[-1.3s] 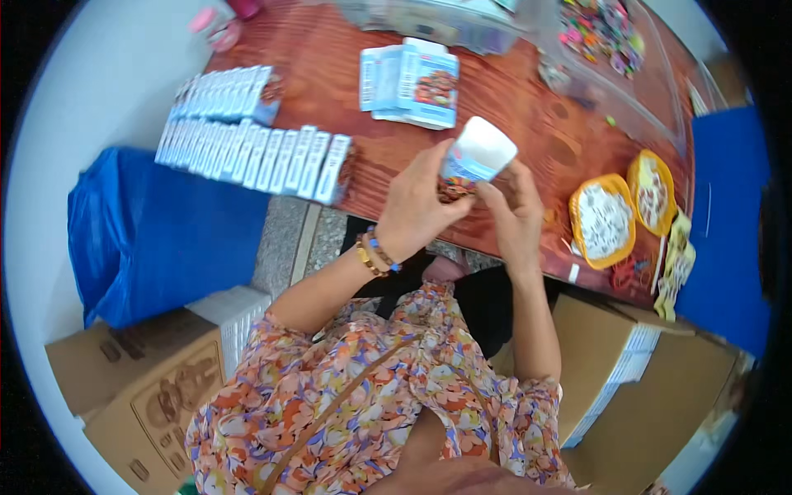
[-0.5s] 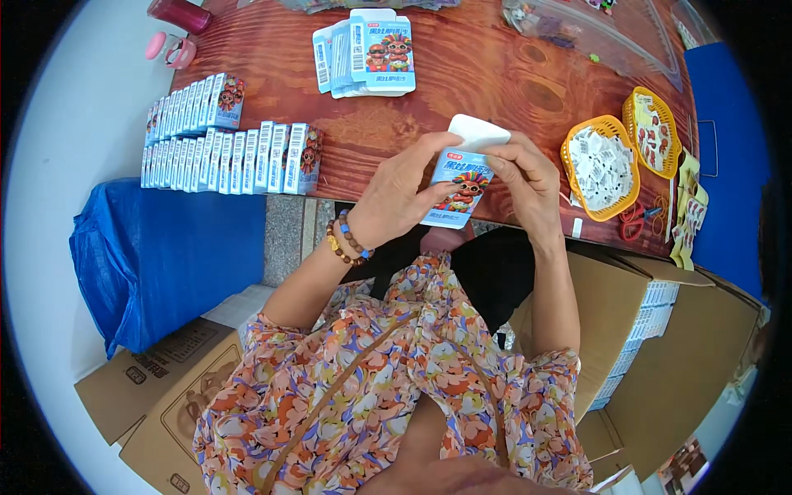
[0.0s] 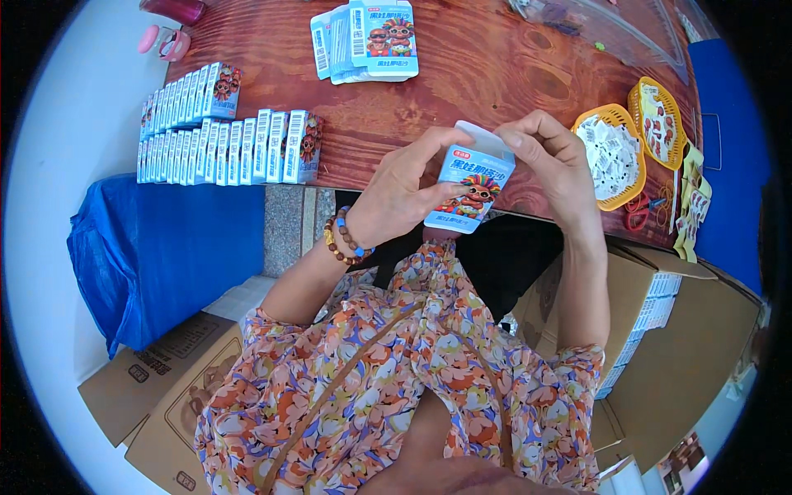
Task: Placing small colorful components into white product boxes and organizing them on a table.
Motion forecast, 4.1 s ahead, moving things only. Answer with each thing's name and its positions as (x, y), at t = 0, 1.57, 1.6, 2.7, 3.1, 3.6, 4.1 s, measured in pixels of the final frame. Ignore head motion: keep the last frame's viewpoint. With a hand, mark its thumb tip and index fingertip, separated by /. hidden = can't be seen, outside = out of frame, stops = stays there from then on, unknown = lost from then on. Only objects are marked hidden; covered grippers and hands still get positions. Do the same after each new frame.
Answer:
blue and white cartoon product box: (470, 182) (470, 195) (468, 197) (444, 127) (438, 122) (445, 100) (463, 120)
pale blue card with yellow ornament: hidden hidden hidden outside outside (501, 52) (519, 105)
left hand: (464, 192)/(466, 144) (470, 193)/(474, 147) (470, 194)/(474, 149) (472, 167)/(434, 93) (460, 163)/(425, 87) (466, 135)/(417, 76) (481, 156)/(444, 91)
right hand: (511, 135)/(503, 141) (508, 182)/(499, 157) (508, 183)/(497, 160) outside outside (542, 62)/(551, 34) (551, 130)/(568, 105)

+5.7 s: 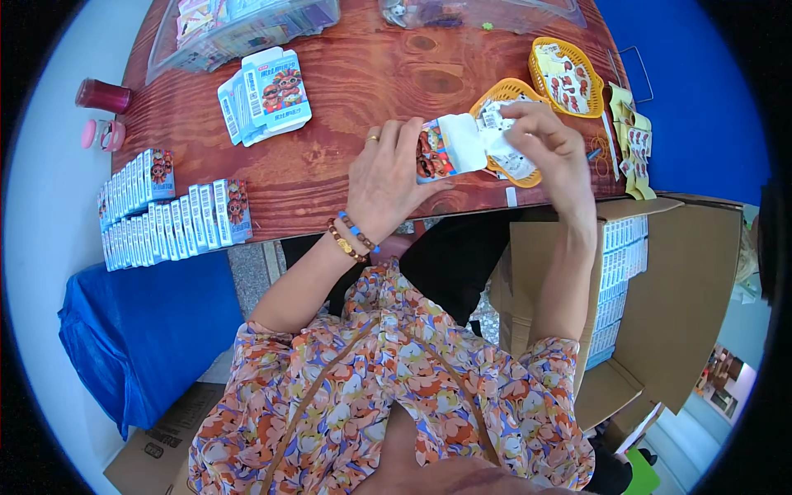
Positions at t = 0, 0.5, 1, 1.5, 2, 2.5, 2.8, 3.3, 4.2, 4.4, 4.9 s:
blue and white cartoon product box: (445, 148) (441, 149) (422, 149) (414, 144) (396, 127) (399, 160) (392, 176) (383, 192) (384, 222) stops
small yellow sticker: hidden hidden (585, 80) (422, 122) hidden hidden hidden hidden hidden hidden hidden
left hand: (441, 183)/(419, 123) (445, 187)/(415, 123) (432, 187)/(397, 124) (429, 177)/(392, 119) (419, 159)/(365, 110) (385, 172)/(368, 121) (382, 193)/(354, 141) (378, 205)/(364, 164) (376, 219)/(376, 189) (374, 219)/(366, 188) (377, 218)/(362, 182)
right hand: (512, 135)/(512, 140) (572, 60)/(570, 54) (586, 79)/(586, 68) (434, 124)/(426, 103) (414, 162)/(439, 127) (435, 154)/(443, 122) (421, 179)/(421, 145) (407, 193)/(399, 168) (417, 185)/(415, 184) (409, 199)/(399, 190) (414, 198)/(400, 184)

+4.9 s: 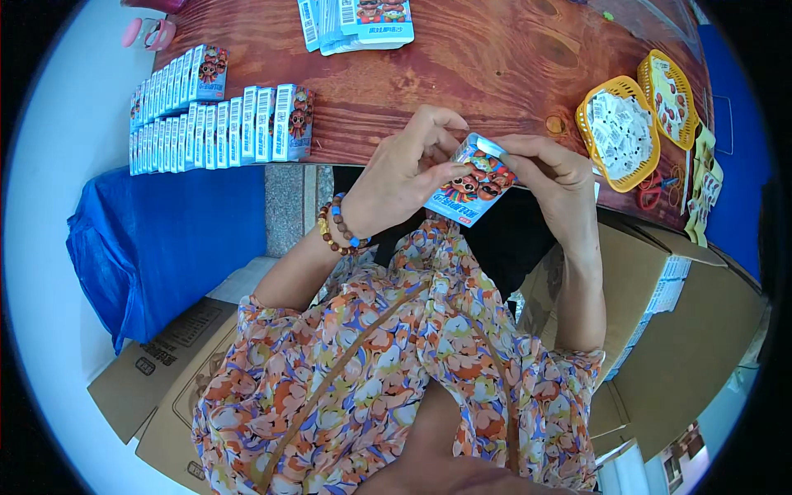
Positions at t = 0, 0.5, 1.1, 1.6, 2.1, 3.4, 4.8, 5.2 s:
blue and white cartoon product box: (471, 181) (477, 177) (257, 37) (228, 64) (220, 71) stops
blue and white cartoon product box: (379, 14) (379, 14) (379, 14) (378, 6) (435, 73) (486, 116) (483, 171) (480, 172)
left hand: (466, 170)/(458, 126) (464, 161)/(472, 128) (243, 38)/(231, 12) (222, 52)/(215, 33) (414, 79)/(397, 22) (487, 138)/(469, 84) (471, 173)/(478, 119) (469, 172)/(471, 111)
right hand: (509, 161)/(497, 141) (510, 177)/(508, 142) (483, 92)/(474, 60) (412, 52)/(398, 22) (487, 117)/(486, 91) (506, 117)/(518, 89) (521, 141)/(509, 121) (521, 147)/(506, 126)

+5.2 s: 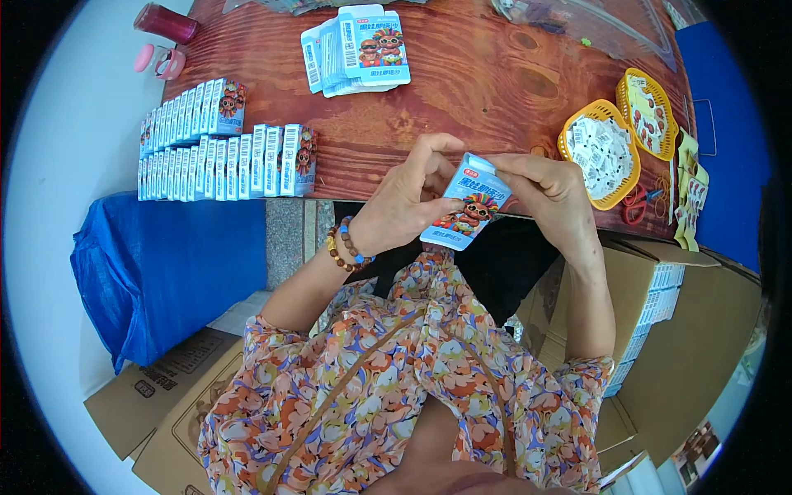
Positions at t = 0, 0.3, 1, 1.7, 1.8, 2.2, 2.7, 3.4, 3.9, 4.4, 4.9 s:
blue and white cartoon product box: (468, 203) (469, 204) (493, 178) (436, 135) (444, 144) (438, 143) (442, 145) (463, 109) (479, 88) (490, 119) (484, 124)
pale teal card: hidden hidden hidden outside outside outside outside (511, 80) (495, 98) (483, 111) (478, 113)
left hand: (459, 204)/(459, 147) (464, 205)/(476, 143) (465, 166)/(463, 111) (459, 168)/(417, 98) (459, 184)/(420, 107) (451, 180)/(422, 109) (454, 181)/(429, 114) (481, 145)/(439, 71) (482, 124)/(448, 54) (490, 155)/(470, 78) (485, 158)/(464, 80)
right hand: (505, 177)/(491, 159) (502, 189)/(490, 158) (508, 158)/(499, 133) outside outside outside outside (540, 100)/(562, 85) (545, 83)/(538, 58) outside outside

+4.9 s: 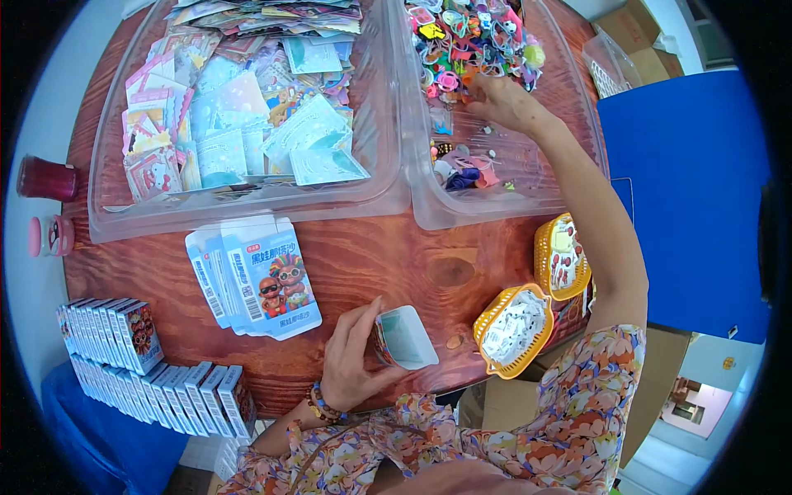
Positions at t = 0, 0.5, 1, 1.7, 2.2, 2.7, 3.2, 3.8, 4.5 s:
blue and white cartoon product box: (402, 339) (400, 338) (400, 337) (390, 312) (420, 316) (422, 362) (415, 335) (419, 342) (411, 330)
pale teal card: (396, 337) (393, 334) (392, 334) (384, 316) (410, 319) (418, 365) hidden hidden hidden
bunch of colorful plastic trinkets: hidden (510, 89) (510, 95) (523, 106) (562, 166) (512, 312) (477, 364) (432, 350) (426, 323)
left hand: (406, 363)/(377, 298) (407, 365)/(374, 297) (407, 365)/(372, 297) (402, 345)/(366, 286) (424, 355)/(403, 288) (426, 403)/(423, 328) (410, 356)/(393, 319) (415, 360)/(401, 323) (409, 351)/(385, 314)
right hand: (474, 103)/(474, 96) (514, 92)/(513, 92) (508, 95)/(511, 101) (543, 93)/(537, 103) (590, 147)/(583, 159) (539, 301)/(526, 300) (498, 356)/(489, 358) (436, 352)/(436, 348) (456, 325)/(459, 311)

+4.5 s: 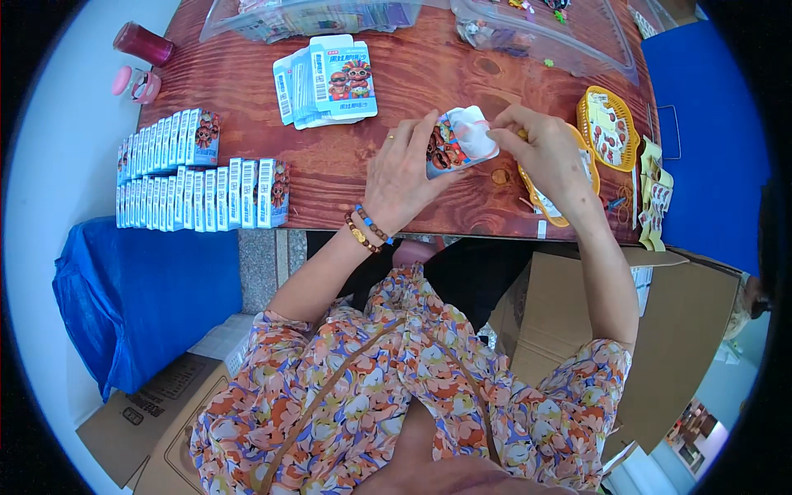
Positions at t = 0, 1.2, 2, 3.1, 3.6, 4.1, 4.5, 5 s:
blue and white cartoon product box: (458, 141) (454, 143) (451, 150) (504, 162) (482, 149) (467, 154) (475, 157) (475, 157)
small white printed label: hidden hidden hidden (540, 155) (492, 152) (475, 158) (484, 161) (485, 159)
small yellow sticker: hidden hidden hidden hidden hidden (603, 119) (606, 119) (614, 131)
left hand: (455, 175)/(435, 113) (449, 173)/(435, 115) (454, 181)/(432, 120) (489, 193)/(491, 127) (480, 180)/(466, 116) (470, 187)/(452, 121) (471, 188)/(454, 124) (472, 189)/(457, 126)
right hand: (499, 131)/(503, 127) (479, 128)/(486, 125) (534, 98)/(534, 93) (536, 165)/(541, 148) (613, 114)/(607, 108) (613, 128)/(613, 124) (616, 122)/(614, 122) (622, 135)/(621, 136)

